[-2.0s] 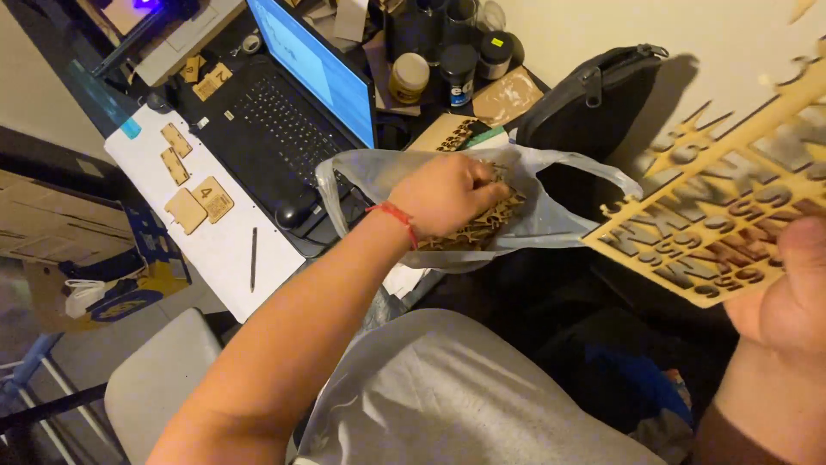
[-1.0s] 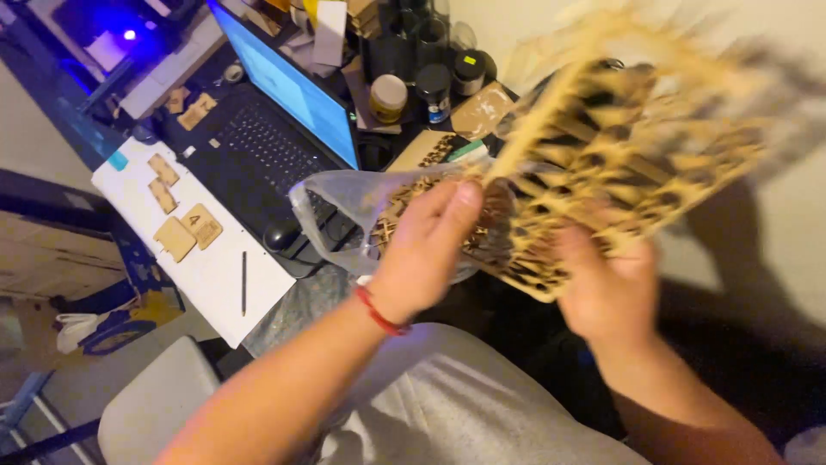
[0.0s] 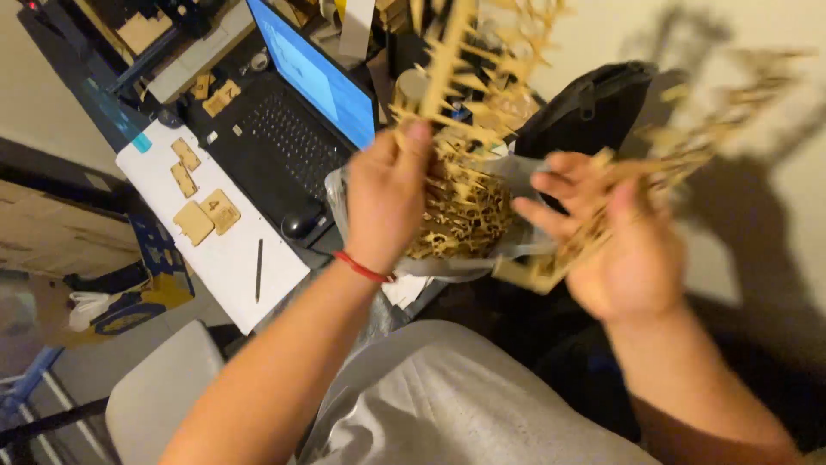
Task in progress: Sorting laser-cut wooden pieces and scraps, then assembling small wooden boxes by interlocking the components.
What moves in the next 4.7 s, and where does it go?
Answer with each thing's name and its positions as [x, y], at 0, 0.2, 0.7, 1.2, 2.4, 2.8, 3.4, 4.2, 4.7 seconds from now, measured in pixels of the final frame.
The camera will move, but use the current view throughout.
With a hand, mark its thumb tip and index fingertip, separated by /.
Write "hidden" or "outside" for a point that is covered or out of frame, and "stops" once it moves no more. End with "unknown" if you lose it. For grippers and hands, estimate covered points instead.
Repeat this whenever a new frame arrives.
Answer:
laser-cut wooden scrap sheet with letter cutouts: [632, 194] [526, 134] [491, 109] [469, 150] [477, 205] [661, 180] [545, 233] [596, 213] [557, 226]
left hand: [424, 130]/[430, 168] [449, 175]/[459, 208] [446, 200]/[468, 174] [399, 212]/[401, 165] [452, 139]/[454, 117] [483, 183]/[469, 191] [555, 225]/[541, 159] [468, 180]/[468, 174] [509, 183]/[497, 111]
right hand: [629, 175]/[581, 172] [528, 183]/[521, 173] [482, 185]/[555, 102] [488, 225]/[528, 151] [466, 180]/[458, 192] [682, 164]/[703, 133] [520, 231]/[515, 209] [572, 231]/[570, 201] [539, 215]/[536, 196]

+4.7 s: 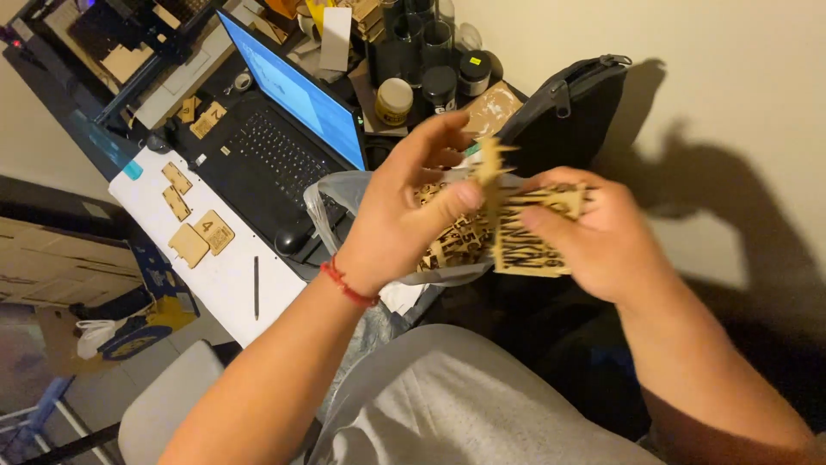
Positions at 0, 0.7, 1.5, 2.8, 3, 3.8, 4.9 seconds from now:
laser-cut wooden scrap sheet with letter cutouts: [536, 226] [457, 264] [486, 246] [515, 254] [498, 257] [463, 206] [617, 193]
left hand: [475, 189]/[466, 115] [373, 130]/[424, 196] [482, 205]/[468, 196] [404, 205]/[391, 173] [364, 220]/[304, 168] [425, 225]/[429, 216] [390, 179]/[382, 184]
right hand: [520, 214]/[517, 195] [452, 230]/[435, 237] [473, 252]/[476, 238] [494, 235]/[490, 243] [454, 235]/[484, 245] [484, 187]/[466, 168] [560, 162]/[559, 166]

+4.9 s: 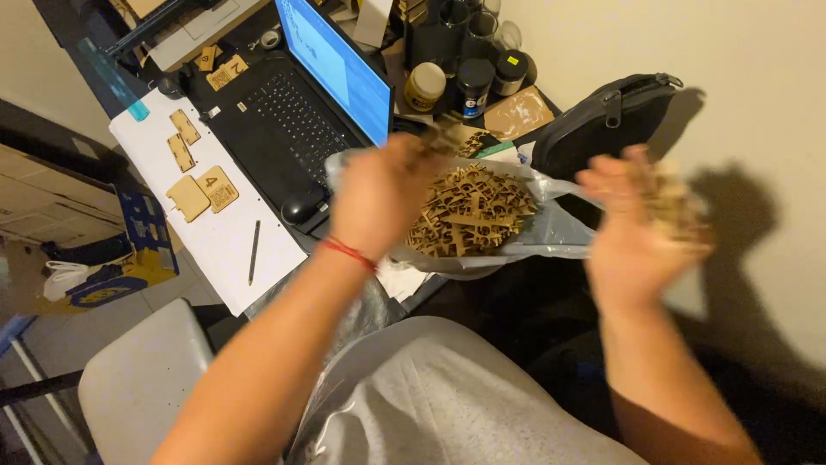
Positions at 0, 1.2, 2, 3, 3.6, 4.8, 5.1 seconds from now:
laser-cut wooden scrap sheet with letter cutouts: [671, 207] [449, 223] hidden hidden hidden hidden hidden
translucent plastic bag of wood scraps: [471, 213] [472, 209] [425, 230] stops
small slotted wooden plate: [181, 152] [181, 152] [181, 152] [181, 152] [185, 154] [119, 205] [78, 198]
left hand: [437, 160]/[424, 164] [379, 262]/[353, 184] outside [106, 326]/[111, 333] [151, 161]/[171, 154] [82, 191]/[99, 195] [47, 181]/[31, 172]
right hand: [617, 168]/[615, 172] [463, 239]/[442, 209] [290, 353]/[305, 361] [417, 435]/[424, 429] [233, 339]/[242, 338] [89, 195]/[80, 204] [47, 180]/[24, 201]

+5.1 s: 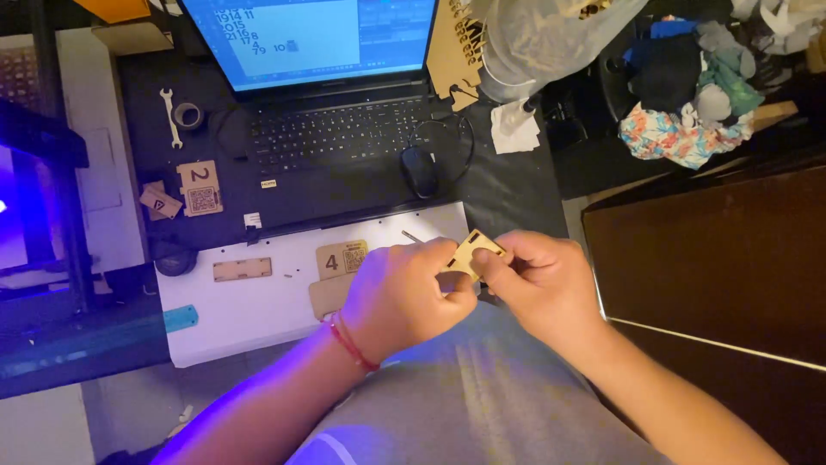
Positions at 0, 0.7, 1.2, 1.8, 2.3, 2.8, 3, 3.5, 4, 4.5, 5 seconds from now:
small slotted wooden plate: [472, 256] [446, 240] [419, 263] [522, 262] [448, 255] [472, 266] [464, 265] [464, 266] [460, 259] [545, 237] [568, 240]
small slotted wooden plate: [243, 269] [243, 269] [243, 269] [249, 267] [372, 272] [435, 307] [434, 312] [431, 309] [431, 306] [497, 270] [520, 258]
left hand: [452, 270]/[433, 284] [426, 267]/[428, 261] [404, 281]/[406, 253] [234, 276]/[242, 263] [349, 274]/[369, 267] [413, 305]/[424, 306] [413, 306]/[416, 314] [414, 306]/[418, 318] [424, 294]/[433, 292] [304, 282]/[304, 282] [291, 278]/[292, 281]
right hand: [475, 252]/[492, 280] [460, 235]/[463, 259] [439, 259]/[439, 261] [516, 251]/[520, 251] [429, 272]/[426, 247] [443, 287]/[452, 298] [439, 288]/[457, 300] [437, 282]/[451, 295] [431, 284]/[439, 290] [513, 247]/[514, 253] [540, 238]/[537, 249]

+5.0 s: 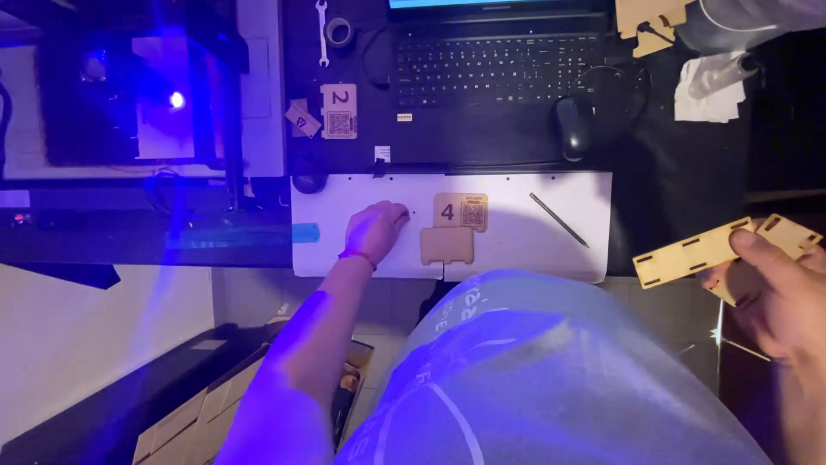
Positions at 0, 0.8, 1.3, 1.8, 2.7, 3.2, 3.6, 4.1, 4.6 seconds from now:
small slotted wooden plate: [781, 245] outside outside outside [633, 279] [678, 281] [691, 297] [635, 266] [762, 250]
small slotted wooden plate: [693, 253] outside outside outside [619, 272] [613, 288] [648, 286] [670, 313] [621, 251]
left hand: [405, 215]/[405, 219] [526, 183]/[519, 178] unknown
right hand: [737, 235]/[726, 247] outside outside outside [626, 285]/[606, 286] [719, 255]/[691, 268] [744, 276]/[681, 262] [694, 237]/[642, 255] [729, 242]/[778, 224]

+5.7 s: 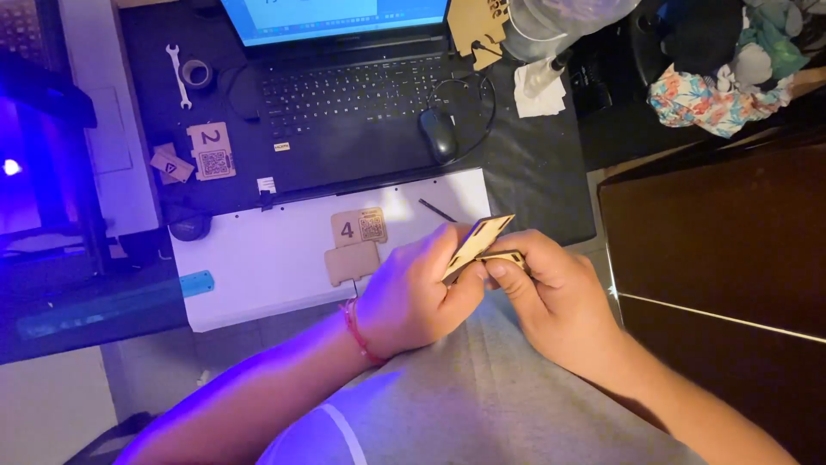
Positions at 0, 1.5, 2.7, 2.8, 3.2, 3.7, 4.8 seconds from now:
small slotted wooden plate: [503, 258] [539, 253] [682, 161] [683, 159] [704, 138] [729, 156] [795, 186]
small slotted wooden plate: [475, 248] [475, 237] [652, 150] [665, 139] [687, 151] [681, 167] [752, 201]
left hand: [476, 269]/[476, 245] [477, 261]/[492, 234] [650, 153]/[651, 164] [664, 154]/[657, 143] [694, 141]/[689, 142] [668, 178]/[664, 165] [741, 211]/[738, 207]
right hand: [494, 266]/[486, 260] [519, 250]/[512, 246] [651, 175]/[662, 175] [655, 176]/[664, 168] [683, 155]/[676, 109] [691, 162]/[705, 161] [776, 193]/[754, 196]

